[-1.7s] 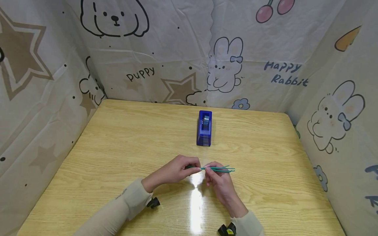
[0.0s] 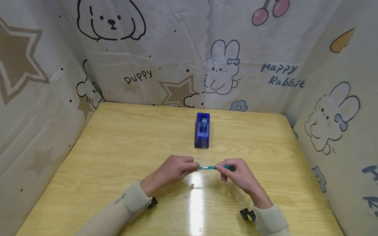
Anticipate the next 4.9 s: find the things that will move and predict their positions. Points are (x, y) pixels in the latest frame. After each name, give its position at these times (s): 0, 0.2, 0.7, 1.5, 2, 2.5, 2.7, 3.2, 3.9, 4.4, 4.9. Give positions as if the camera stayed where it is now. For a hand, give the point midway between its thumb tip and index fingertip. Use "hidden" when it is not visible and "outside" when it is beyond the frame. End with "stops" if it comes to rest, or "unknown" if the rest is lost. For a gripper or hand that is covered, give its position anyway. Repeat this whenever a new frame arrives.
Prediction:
bundle of thin green wires: (207, 168) (207, 168) (206, 166) (206, 164) (208, 161) (207, 160) (207, 161) (207, 162) (207, 161) (207, 159) (204, 158)
left hand: (197, 169) (197, 169) (196, 165) (196, 162) (197, 161) (196, 160) (195, 160) (195, 158) (196, 159) (195, 158) (193, 157)
right hand: (215, 167) (213, 165) (215, 164) (215, 163) (216, 161) (216, 161) (215, 161) (216, 160) (214, 161) stops

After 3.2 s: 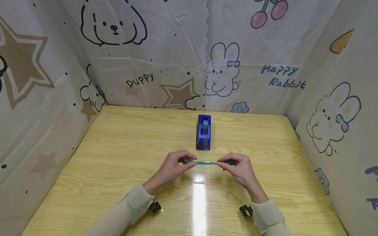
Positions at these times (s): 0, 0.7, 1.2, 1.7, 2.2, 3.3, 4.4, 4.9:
bundle of thin green wires: (208, 163) (208, 163) (208, 161) (205, 159) (205, 159) (205, 157) stops

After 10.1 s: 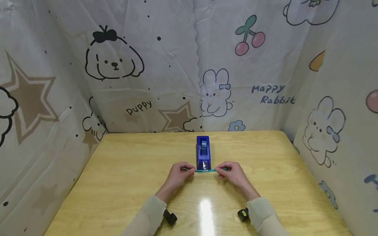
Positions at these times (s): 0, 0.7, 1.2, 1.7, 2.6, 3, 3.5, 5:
right hand: (215, 167) (216, 167) (215, 165) (216, 165) (216, 165) (214, 164) (206, 164) (205, 162)

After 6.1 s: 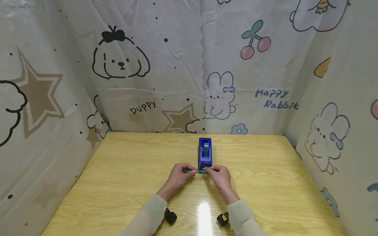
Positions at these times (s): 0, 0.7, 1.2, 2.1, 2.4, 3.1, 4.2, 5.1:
bundle of thin green wires: (201, 171) (201, 173) (200, 175) (200, 178) (200, 180) (200, 181) (201, 184) (202, 187)
left hand: (196, 169) (196, 171) (196, 171) (196, 176) (195, 177) (194, 177) (189, 181) (188, 184)
right hand: (205, 168) (207, 168) (204, 173) (204, 178) (203, 179) (205, 179) (212, 181) (213, 185)

